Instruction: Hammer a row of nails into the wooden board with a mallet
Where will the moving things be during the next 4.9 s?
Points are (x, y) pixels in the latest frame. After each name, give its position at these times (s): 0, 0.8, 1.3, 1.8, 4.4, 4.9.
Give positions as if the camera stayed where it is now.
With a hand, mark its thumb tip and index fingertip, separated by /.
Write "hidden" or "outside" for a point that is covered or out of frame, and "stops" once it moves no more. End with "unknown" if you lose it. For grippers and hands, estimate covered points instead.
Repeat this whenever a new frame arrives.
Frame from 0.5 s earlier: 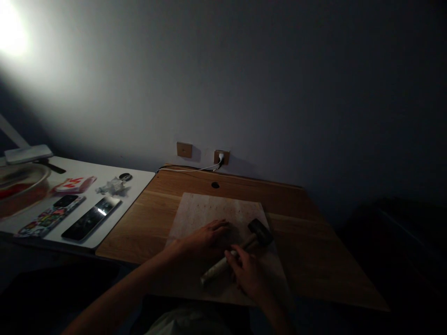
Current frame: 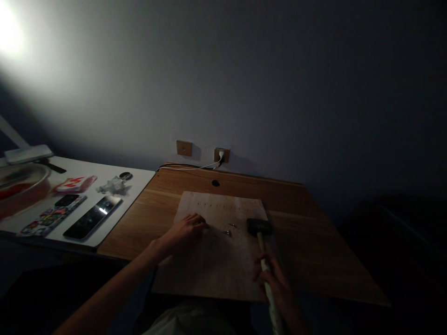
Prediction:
mallet with black head and white handle: (264, 258) (270, 254) (273, 255) (276, 241) (266, 237) (256, 230)
small metal nail: (207, 226) (248, 207) (249, 207) (250, 206) hidden hidden
left hand: (200, 232)/(208, 231) (241, 208)/(247, 208) (246, 210)/(250, 209) (246, 209)/(251, 206) (237, 209)/(242, 208) (236, 210)/(240, 199)
right hand: (257, 268)/(256, 260) (268, 254)/(269, 247) (269, 253)/(270, 249) (268, 239)/(272, 231) (260, 236)/(265, 230) (251, 230)/(254, 222)

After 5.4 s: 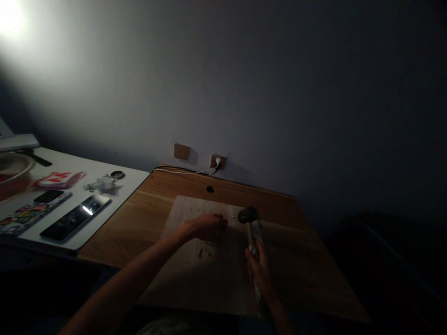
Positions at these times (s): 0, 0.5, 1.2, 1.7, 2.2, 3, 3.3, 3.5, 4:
mallet with black head and white handle: (253, 248) (258, 249) (257, 248) (255, 248) (240, 237) (251, 247) stops
small metal nail: hidden (224, 231) (226, 212) (227, 212) (225, 211) (226, 215) (226, 215) hidden hidden
small metal nail: hidden hidden hidden hidden hidden hidden (234, 237) (222, 211) (219, 211)
left hand: (220, 236)/(223, 231) (216, 237)/(220, 239) (221, 214)/(226, 213) (222, 216)/(227, 215) (223, 216)/(227, 205) (226, 253)/(230, 251) (225, 239)/(231, 244) (216, 214)/(223, 215) (213, 215)/(219, 214)
right hand: (246, 247)/(249, 240) (251, 247)/(253, 245) (251, 248)/(252, 245) (249, 247)/(250, 245) (235, 238)/(236, 228) (246, 246)/(247, 240) (247, 247)/(249, 241) (247, 248)/(248, 249) (247, 247)/(248, 247)

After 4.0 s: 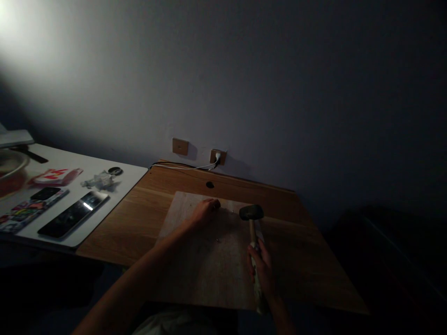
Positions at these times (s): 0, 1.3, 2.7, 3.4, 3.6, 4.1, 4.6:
mallet with black head and white handle: (254, 244) (233, 234) (245, 248) (238, 242) (236, 240) (232, 235) (239, 247)
left hand: (212, 210)/(219, 209) (216, 210)/(219, 200) (205, 209)/(210, 207) (206, 209)/(210, 199) (207, 209)/(210, 197) (205, 213)/(209, 207) (207, 230)/(210, 234)
right hand: (247, 243)/(249, 242) (226, 233)/(228, 223) (239, 249)/(241, 239) unknown

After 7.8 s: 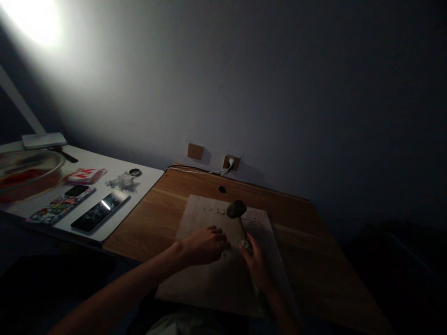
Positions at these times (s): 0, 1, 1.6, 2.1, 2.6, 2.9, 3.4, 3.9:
mallet with black head and white handle: (245, 241) (254, 256) (238, 245) (227, 229) (238, 246) (245, 256) (247, 258) (243, 256)
small metal nail: (228, 249) (212, 206) (211, 206) (210, 206) (212, 210) stops
small metal nail: hidden (214, 252) (214, 252) (214, 252) (215, 253) (216, 253) (205, 207) (205, 207)
left hand: (220, 251)/(227, 250) (209, 209)/(213, 208) (207, 210)/(213, 206) (207, 210)/(211, 199) (213, 243)/(223, 243) (215, 262)/(213, 264) (201, 209)/(206, 207) (200, 212)/(206, 209)
right hand: (239, 242)/(239, 233) (247, 258)/(247, 247) (232, 244)/(234, 232) (221, 230)/(222, 220) unknown

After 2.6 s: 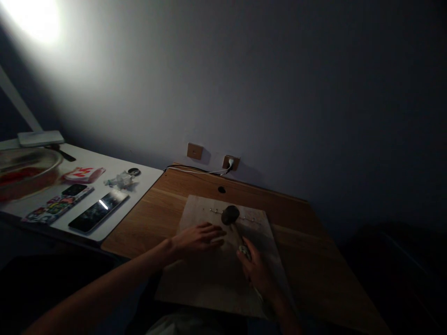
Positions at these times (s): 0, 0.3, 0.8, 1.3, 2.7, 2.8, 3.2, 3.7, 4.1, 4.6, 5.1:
mallet with black head and white handle: (237, 245) (243, 255) (245, 257) (241, 255) (248, 255) (250, 261) (237, 258) (242, 259) stops
pale wooden board: (223, 248) (223, 248) (223, 248) (223, 248) (223, 248) (223, 248) (223, 248) (226, 250) (272, 254) (299, 263) (285, 258)
small metal nail: (215, 253) (216, 253) (205, 206) stops
left hand: (213, 243)/(223, 243) (215, 262)/(213, 263) (200, 208)/(206, 207) (200, 211)/(206, 209) (203, 211)/(205, 199) (203, 211)/(205, 200) (201, 210)/(203, 202) (189, 248)/(193, 235) (237, 260)/(244, 251) (270, 283)/(275, 267) (249, 268)/(255, 263)

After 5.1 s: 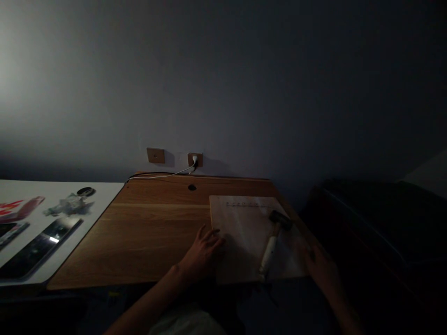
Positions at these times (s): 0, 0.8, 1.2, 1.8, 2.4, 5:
pale wooden board: (254, 234) (201, 241) stops
left hand: (222, 253)/(227, 246) (164, 227)/(171, 222) (178, 206)/(181, 210) (181, 209)/(182, 207) (182, 193)/(184, 200) (194, 207)/(202, 210)
right hand: (304, 248)/(304, 243) (245, 219)/(243, 219) (222, 206)/(223, 207) unknown

